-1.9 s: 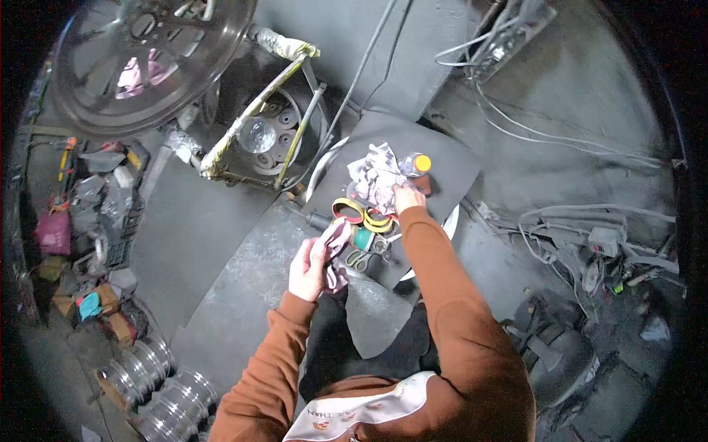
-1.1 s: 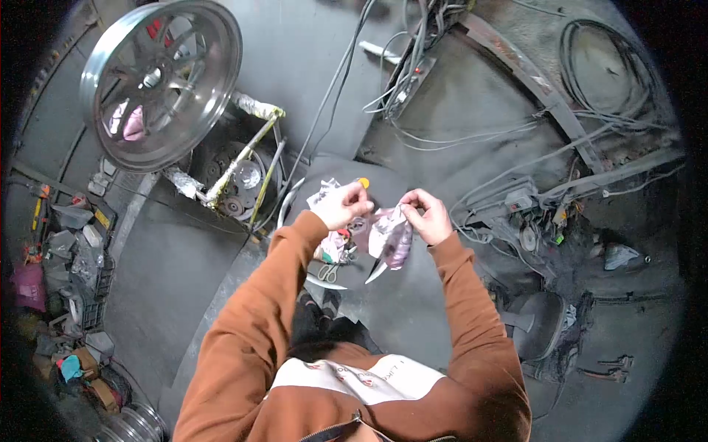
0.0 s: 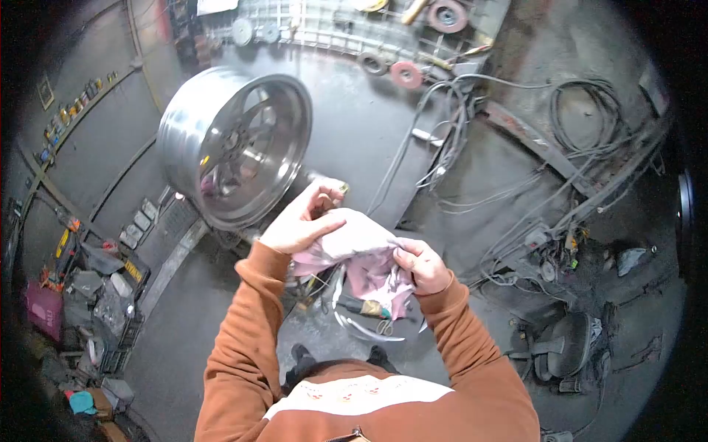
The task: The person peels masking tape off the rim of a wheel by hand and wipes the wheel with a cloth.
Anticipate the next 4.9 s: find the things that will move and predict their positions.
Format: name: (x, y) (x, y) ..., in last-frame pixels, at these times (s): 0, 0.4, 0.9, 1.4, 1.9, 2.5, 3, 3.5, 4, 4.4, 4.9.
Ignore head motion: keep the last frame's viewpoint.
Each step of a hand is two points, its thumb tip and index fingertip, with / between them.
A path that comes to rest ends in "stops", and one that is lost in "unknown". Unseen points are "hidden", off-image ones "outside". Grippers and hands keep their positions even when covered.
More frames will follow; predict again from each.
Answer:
stained pink cloth: (354, 250) (319, 283) (328, 246) (314, 196) hidden hidden hidden (314, 149) hidden hidden hidden
left hand: (344, 220)/(339, 202) (328, 316)/(324, 299) (265, 291)/(264, 290) (188, 248)/(191, 250) (184, 176)/(183, 172) (187, 188)/(184, 186) (196, 179)/(187, 175) (209, 189)/(193, 175) (203, 186)/(190, 180) (200, 183)/(190, 179) (196, 177)/(188, 174)
right hand: (397, 251)/(373, 246) (319, 288)/(315, 281) (332, 251)/(331, 252) (317, 206)/(313, 201) (276, 159)/(270, 150) (245, 184)/(240, 177) (283, 154)/(289, 154) (296, 162)/(291, 154) (286, 164)/(283, 154) (227, 214)/(222, 206) (216, 201)/(209, 190)

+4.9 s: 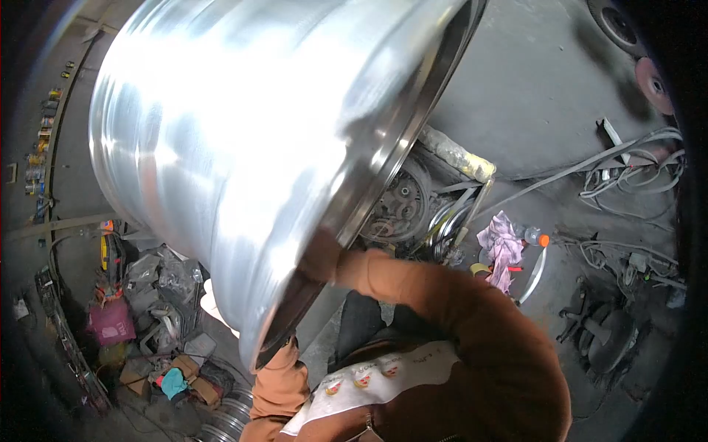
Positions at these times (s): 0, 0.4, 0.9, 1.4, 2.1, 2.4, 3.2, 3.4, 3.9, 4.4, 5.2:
polished alloy wheel: (265, 144) (272, 139) (276, 127) (273, 126) (272, 125) (274, 130) (271, 136) (271, 133) (273, 119) (275, 120) (276, 126)
stained pink cloth: hidden hidden hidden (411, 80) hidden hidden hidden hidden (256, 286) (413, 57) (351, 161)
left hand: (255, 319)/(228, 285) (283, 334)/(249, 309) (344, 428)/(206, 222) (280, 398)/(155, 311) (286, 312)/(254, 291) (268, 329)/(201, 157) (311, 308)/(276, 289) (299, 300)/(280, 286) (269, 324)/(227, 291) (250, 329)/(200, 178) (270, 341)/(157, 224)
right hand: (291, 249)/(270, 232) (367, 165)/(350, 147) (239, 340)/(209, 311) (385, 115)/(376, 98) (274, 297)/(253, 268) (274, 290)/(253, 265) (331, 203)/(316, 181) (351, 199)/(337, 179) (250, 295)/(228, 269) (397, 76)/(374, 53) (349, 172)/(331, 154)

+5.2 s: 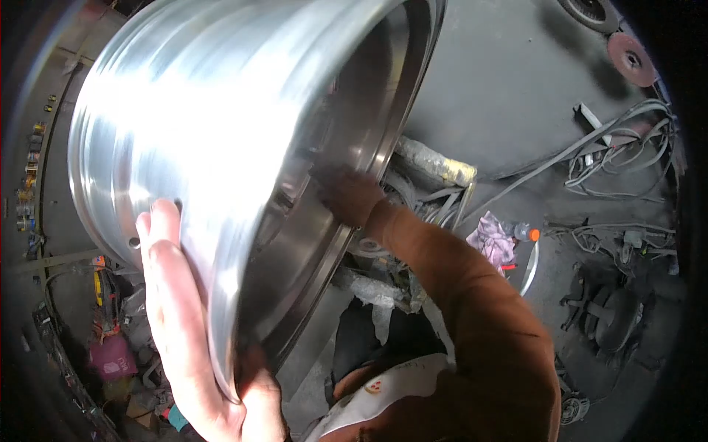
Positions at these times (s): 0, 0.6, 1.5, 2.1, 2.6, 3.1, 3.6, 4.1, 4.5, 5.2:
polished alloy wheel: (249, 155) (247, 157) (247, 154) (288, 107) (272, 163) (283, 169) (301, 146) (291, 144) (262, 137) (239, 169)
stained pink cloth: (330, 181) (351, 151) (386, 103) (318, 263) (369, 205) (368, 182) (357, 219) (347, 215) (311, 260) (276, 353)
left hand: (255, 371)/(136, 267) (253, 356)/(134, 255) (303, 310)/(288, 299) (326, 364)/(84, 210) (280, 374)/(138, 256) (277, 373)/(137, 242) (273, 365)/(121, 241) (287, 370)/(132, 238) (272, 351)/(118, 230) (286, 353)/(120, 231)
right hand: (329, 193)/(310, 176) (330, 204)/(322, 190) (366, 124)/(351, 108) (342, 286)/(319, 272) (376, 226)/(361, 212) (354, 212)/(361, 184) (348, 230)/(356, 204) (332, 234)/(337, 208) (312, 279)/(291, 259) (286, 387)/(256, 368)

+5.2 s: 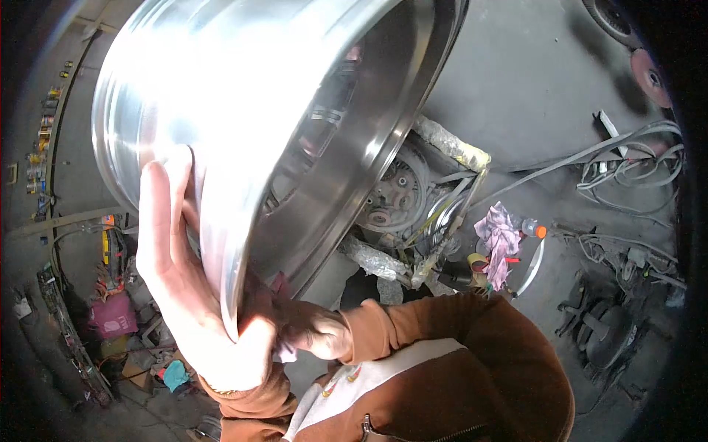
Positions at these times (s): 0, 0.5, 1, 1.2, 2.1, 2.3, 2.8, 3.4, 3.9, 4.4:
polished alloy wheel: (265, 122) (269, 137) (264, 126) (265, 121) (256, 118) (256, 108) (267, 121) (268, 116) (240, 146) (269, 117)
stained pink cloth: (277, 312) (298, 273) (377, 120) (305, 231) hidden hidden (309, 225) (335, 191) hidden hidden
left hand: (289, 293)/(144, 175) (274, 298)/(141, 179) (283, 320)/(228, 289) (279, 298)/(247, 281) (256, 324)/(188, 235) (250, 286)/(222, 105) (282, 289)/(248, 281) (270, 296)/(241, 283) (241, 254)/(318, 26) (251, 232)/(230, 21)
right hand: (282, 347)/(255, 325) (314, 289)/(303, 269) (360, 147)/(339, 119) (296, 250)/(278, 222) (235, 310)/(211, 263) (300, 253)/(281, 222) (301, 239)/(285, 213) (332, 216)/(314, 191) (351, 181)/(336, 160) (339, 187)/(328, 172)

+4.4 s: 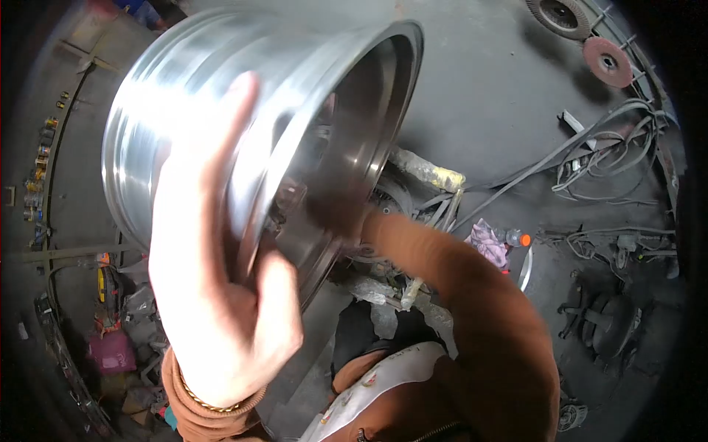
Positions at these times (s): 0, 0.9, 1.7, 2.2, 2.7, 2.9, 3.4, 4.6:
polished alloy wheel: (260, 160) (254, 150) (255, 160) (253, 162) (240, 154) (253, 151) (293, 133) (335, 139)
stained pink cloth: hidden hidden (286, 282) (319, 221) (355, 156) (371, 128) (275, 344) (258, 174)
left hand: (250, 241)/(232, 99) (228, 290)/(235, 148) (277, 320)/(256, 303) (268, 323)/(246, 308) (232, 272)/(234, 106) (233, 268)/(234, 99) (267, 271)/(203, 112) (317, 227)/(197, 121)
right hand: (324, 220)/(313, 207) (266, 339)/(237, 321) (275, 291)/(256, 267) (315, 234)/(300, 217) (277, 305)/(254, 289) (343, 163)/(326, 147) (250, 292)/(221, 279) (260, 170)/(231, 135)

